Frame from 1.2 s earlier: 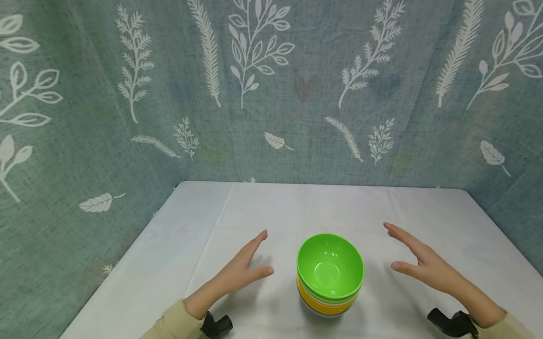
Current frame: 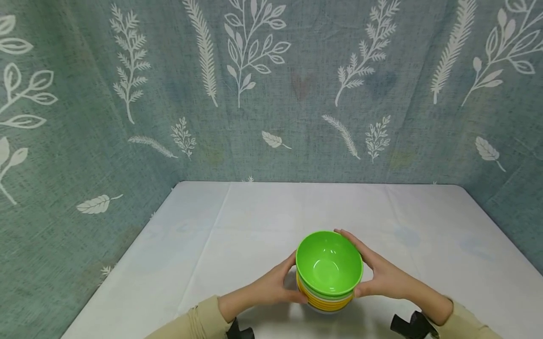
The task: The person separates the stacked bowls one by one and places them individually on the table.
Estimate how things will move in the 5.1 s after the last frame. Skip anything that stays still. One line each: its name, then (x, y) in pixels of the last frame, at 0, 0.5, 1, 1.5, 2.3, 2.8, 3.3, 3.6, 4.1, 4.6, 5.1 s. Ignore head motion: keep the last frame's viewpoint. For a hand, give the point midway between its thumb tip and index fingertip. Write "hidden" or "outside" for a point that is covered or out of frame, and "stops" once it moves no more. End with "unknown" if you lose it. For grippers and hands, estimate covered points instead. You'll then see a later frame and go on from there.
green plastic bowl: (329, 264) (329, 264) (329, 264) (329, 264) (329, 264) (329, 263) (331, 262) (333, 257) (340, 243) (354, 226) (369, 213)
right hand: (332, 254) (333, 254) (329, 255) (329, 255) (328, 257) (329, 256) (331, 254) (333, 250) (341, 236) (355, 222) (370, 212)

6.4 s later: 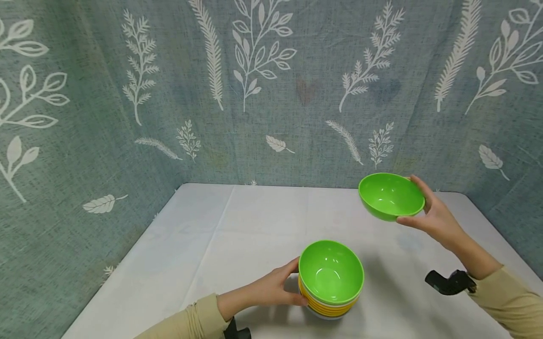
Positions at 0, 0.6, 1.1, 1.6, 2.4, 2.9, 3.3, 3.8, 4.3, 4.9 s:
green plastic bowl: (391, 197) (400, 197) (407, 200) (413, 203) (431, 203) (439, 201) (444, 202) (451, 208) (449, 210) (448, 213)
right hand: (393, 195) (402, 195) (407, 198) (413, 201) (432, 202) (439, 200) (444, 202) (453, 207) unknown

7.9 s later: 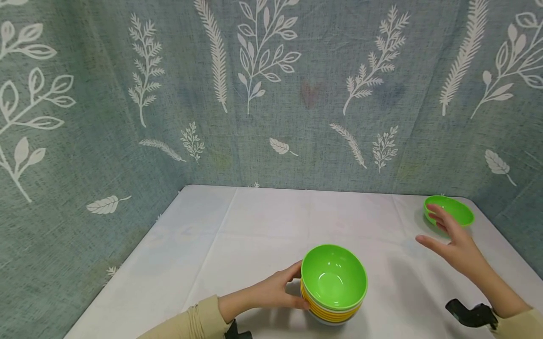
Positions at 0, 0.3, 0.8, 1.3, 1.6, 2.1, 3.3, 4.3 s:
right hand: (410, 218) (395, 228) (374, 241) (358, 254) (347, 262) (340, 269) (330, 271) (330, 266)

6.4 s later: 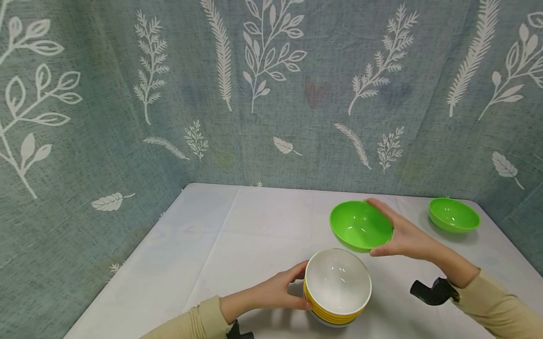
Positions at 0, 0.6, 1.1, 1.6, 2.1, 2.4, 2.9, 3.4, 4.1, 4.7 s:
green plastic bowl: (361, 226) (367, 220) (371, 220) (376, 220) (380, 220) (383, 221) (383, 221) (382, 217) (379, 213) (379, 211)
right hand: (356, 224) (362, 218) (365, 217) (371, 217) (376, 217) (378, 217) (378, 216) (378, 214) (375, 212) (375, 211)

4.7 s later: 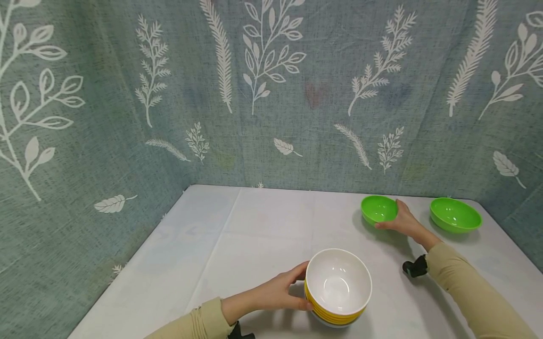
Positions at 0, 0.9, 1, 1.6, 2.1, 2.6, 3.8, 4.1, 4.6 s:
right hand: (375, 212) (377, 209) (378, 208) (378, 215) (366, 236) (352, 262) (350, 290) stops

